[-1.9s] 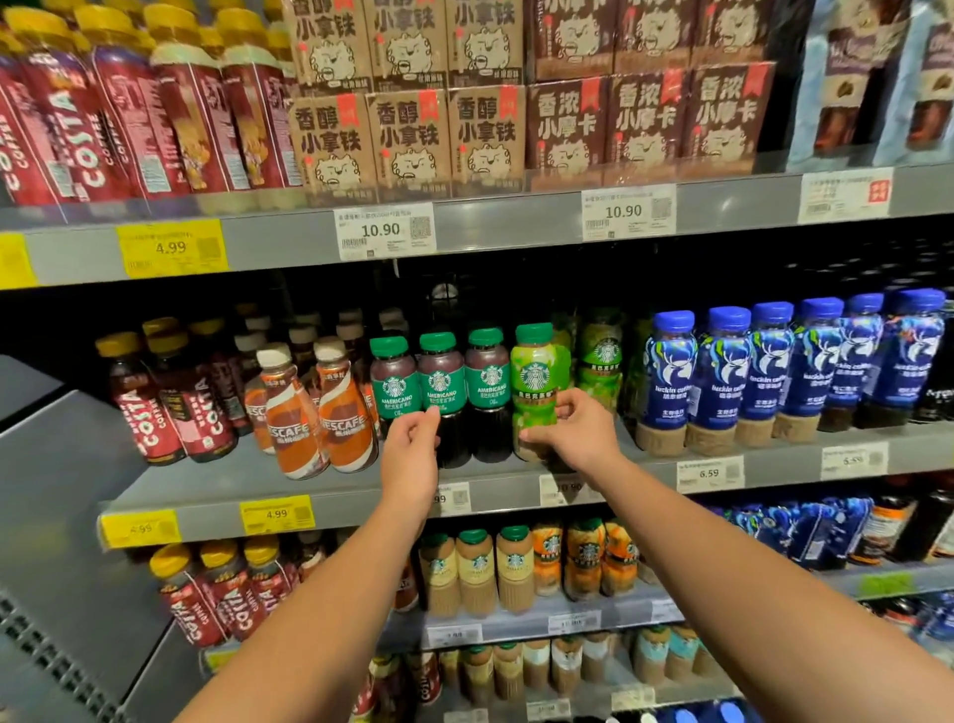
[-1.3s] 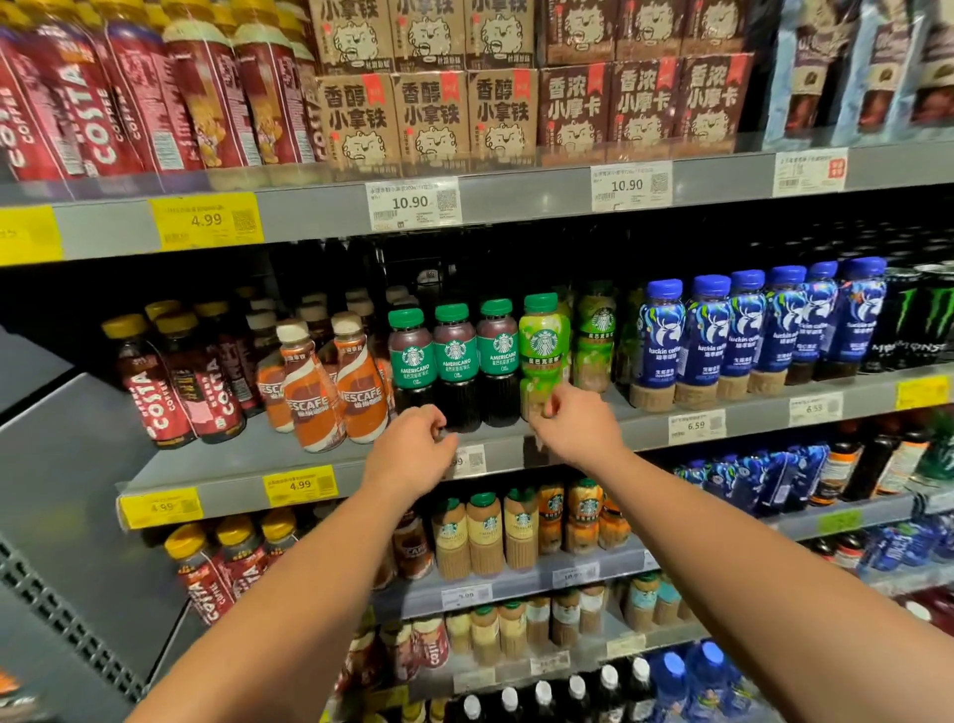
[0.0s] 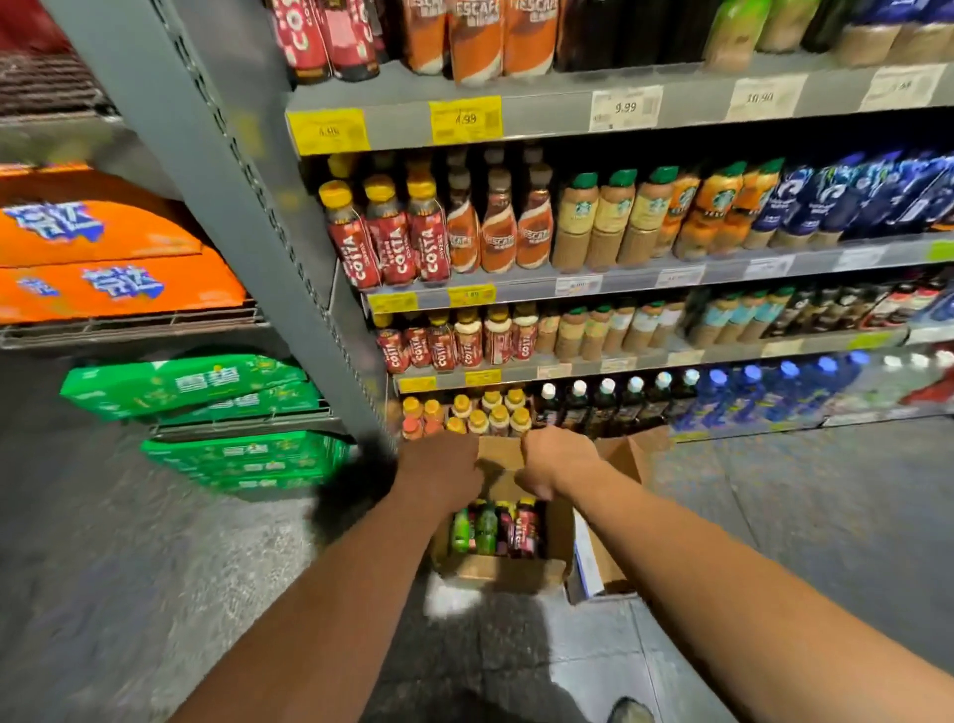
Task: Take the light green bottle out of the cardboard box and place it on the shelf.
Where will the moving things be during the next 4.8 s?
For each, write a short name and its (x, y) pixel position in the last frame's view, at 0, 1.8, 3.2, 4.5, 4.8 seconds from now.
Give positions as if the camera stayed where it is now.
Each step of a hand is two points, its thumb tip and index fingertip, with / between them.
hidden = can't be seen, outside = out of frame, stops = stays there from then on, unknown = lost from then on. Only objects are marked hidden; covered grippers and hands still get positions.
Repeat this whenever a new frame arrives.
light green Starbucks bottle: (462, 531) (460, 531) (479, 537) (564, 376) (624, 264)
light green Starbucks bottle: (486, 531) (488, 542) (508, 547) (616, 367) (698, 251)
left hand: (478, 458)/(471, 456) (466, 546)/(456, 537) (487, 540)/(476, 540) (574, 387)/(574, 369) (637, 279)/(622, 256)
right hand: (530, 477)/(532, 464) (481, 551)/(493, 543) (500, 556)/(506, 548) (590, 393)/(612, 368) (650, 284)/(682, 257)

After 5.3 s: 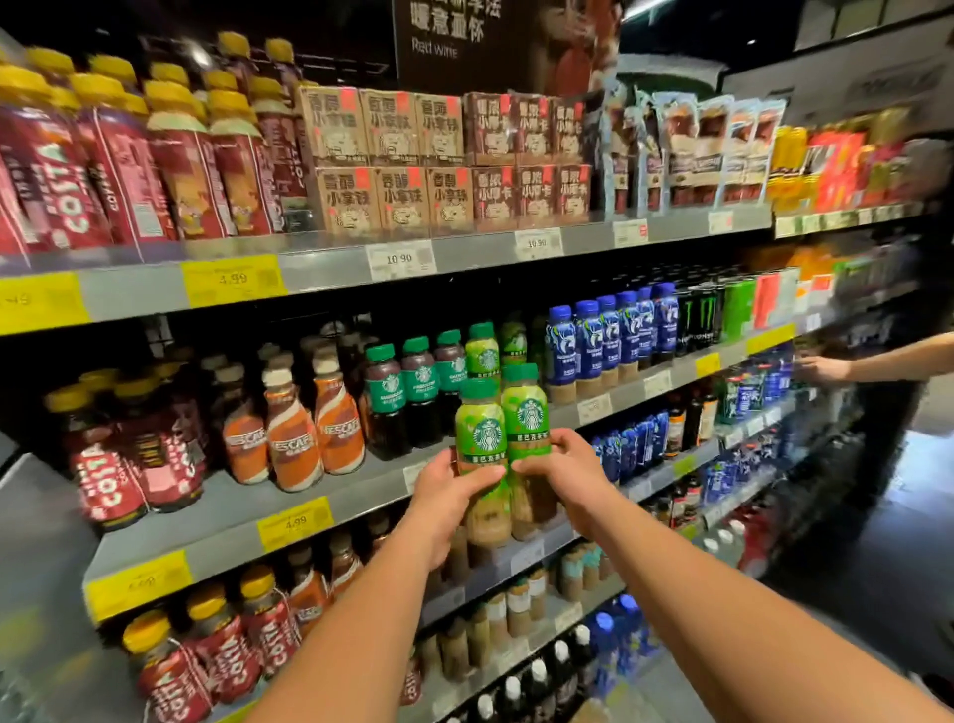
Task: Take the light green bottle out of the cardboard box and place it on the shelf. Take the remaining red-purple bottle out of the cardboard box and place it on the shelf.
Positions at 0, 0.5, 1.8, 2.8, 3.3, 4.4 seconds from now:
light green Starbucks bottle: (483, 462) (542, 371) (519, 359) stops
light green Starbucks bottle: (528, 447) (577, 360) (549, 349) stops
left hand: (502, 472)/(491, 452) (559, 378)/(540, 367) (526, 369)/(494, 364) (524, 384)/(510, 392) (519, 429)/(508, 427) outside
right hand: (510, 475)/(527, 446) (562, 388)/(569, 364) (543, 376)/(554, 359) (542, 376)/(556, 372) (554, 421)/(551, 414) outside

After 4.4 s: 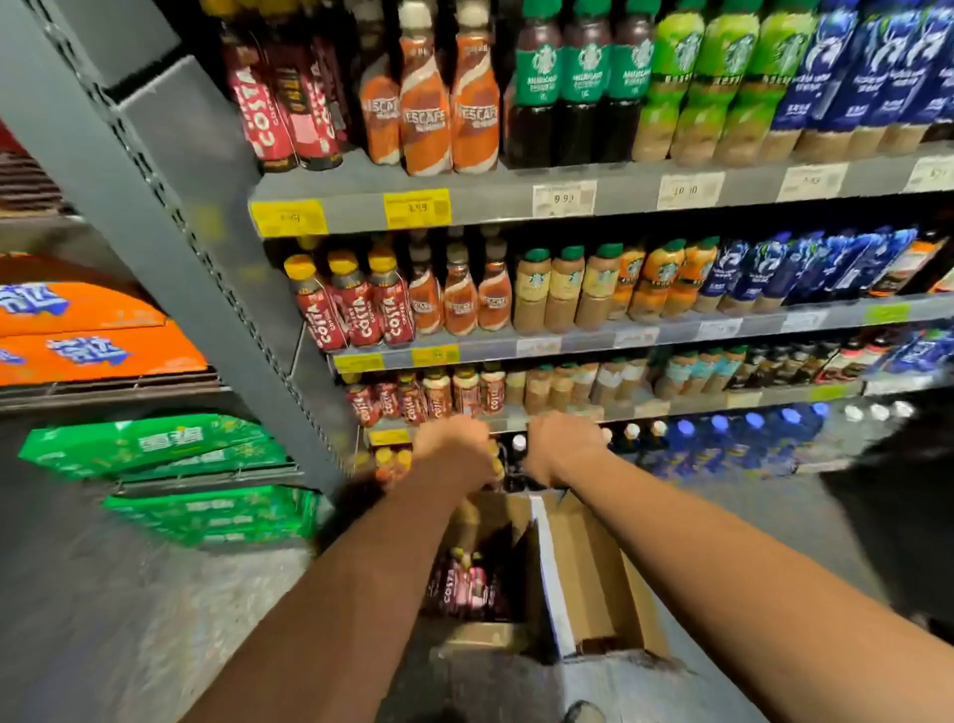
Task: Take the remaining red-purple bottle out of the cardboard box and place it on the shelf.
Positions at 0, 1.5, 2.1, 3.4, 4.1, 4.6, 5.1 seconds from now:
red Costa black coffee bottle: hidden (475, 583) (481, 601) (458, 523) (411, 438) (365, 303) (268, 184)
red Costa black coffee bottle: hidden (494, 584) (504, 602) (495, 522) (473, 429) (445, 294) (343, 178)
left hand: (483, 447)/(477, 441) (470, 605)/(467, 603) (491, 624)/(483, 621) (474, 535)/(471, 518) (424, 451)/(416, 431) (383, 309)/(376, 281) (288, 187)/(277, 163)
right hand: (531, 449)/(537, 438) (492, 611)/(496, 610) (489, 625)/(508, 620) (473, 556)/(480, 534) (444, 494)/(449, 452) (395, 361)/(414, 310) (308, 237)/(320, 199)

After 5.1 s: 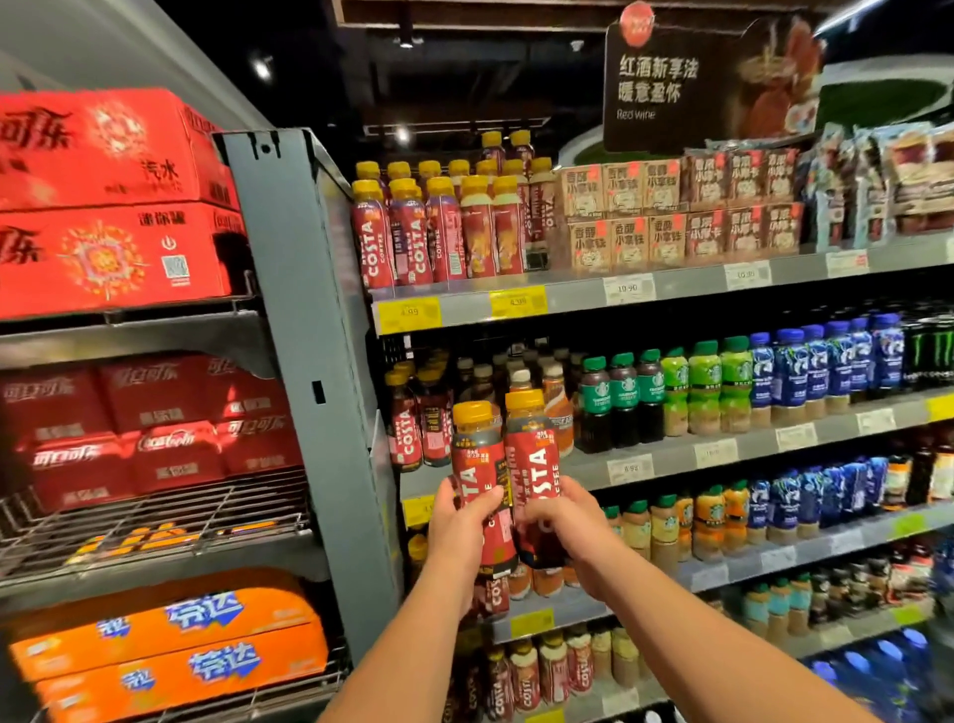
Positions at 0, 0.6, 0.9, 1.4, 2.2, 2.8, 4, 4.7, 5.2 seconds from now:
red Costa black coffee bottle: (483, 486) (428, 441) (407, 438) (400, 436) stops
red Costa black coffee bottle: (534, 477) (469, 430) (445, 427) (436, 433) stops
left hand: (500, 487)/(489, 472) (454, 432)/(441, 420) (426, 432)/(412, 414) (409, 435)/(388, 422) (413, 440)/(393, 426) (422, 474)/(415, 458) outside outside outside
right hand: (519, 520)/(519, 492) (463, 459)/(466, 434) (440, 455)/(444, 432) (429, 461)/(436, 437) (431, 453)/(444, 432) (451, 451)/(464, 448) outside outside outside

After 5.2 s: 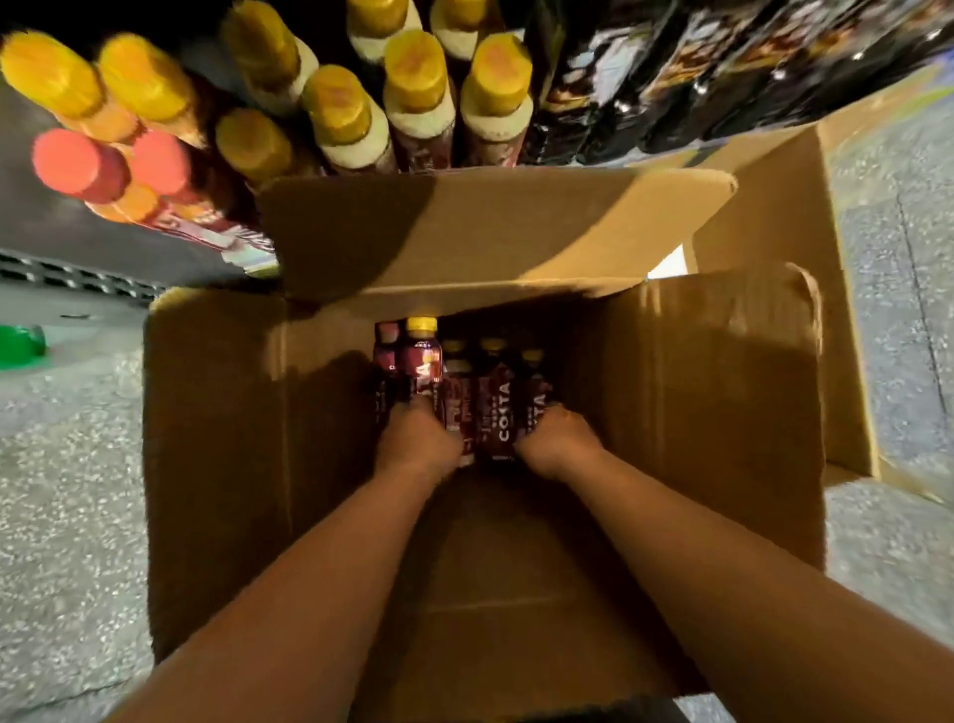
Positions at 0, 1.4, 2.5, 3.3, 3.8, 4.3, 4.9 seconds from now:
red-purple Costa bottle: (423, 376) (418, 380) (504, 397) hidden hidden hidden hidden
red-purple Costa bottle: (535, 400) (523, 402) (572, 399) hidden hidden hidden hidden
left hand: (462, 423)/(442, 404) (461, 397)/(459, 391) (514, 414)/(489, 383) unknown
right hand: (504, 430)/(522, 407) (495, 425)/(529, 402) (539, 454)/(563, 402) unknown

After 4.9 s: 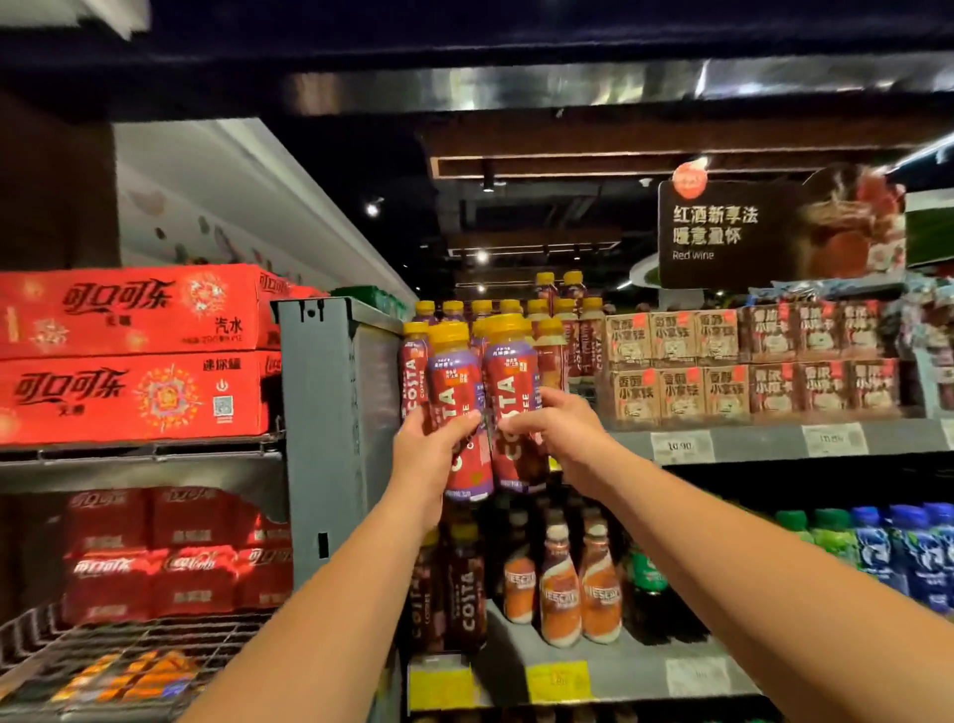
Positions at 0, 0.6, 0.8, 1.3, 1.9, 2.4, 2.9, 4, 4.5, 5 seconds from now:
red-purple Costa bottle: (459, 411) (430, 351) (424, 365) (415, 366) (416, 368) (416, 368) (416, 368) hidden hidden hidden
red-purple Costa bottle: (516, 402) (471, 359) (464, 371) (453, 368) (452, 369) (453, 363) (453, 363) hidden hidden hidden
left hand: (479, 410)/(462, 401) (436, 351)/(429, 344) (429, 367)/(424, 365) (432, 395)/(390, 367) (415, 408)/(405, 403) (426, 428)/(423, 424) (486, 640)/(476, 639) outside outside outside
right hand: (500, 428)/(502, 405) (455, 374)/(461, 363) (450, 388)/(462, 376) (448, 393)/(460, 373) (454, 396)/(472, 376) (470, 414)/(473, 412) (521, 649)/(526, 634) outside outside outside

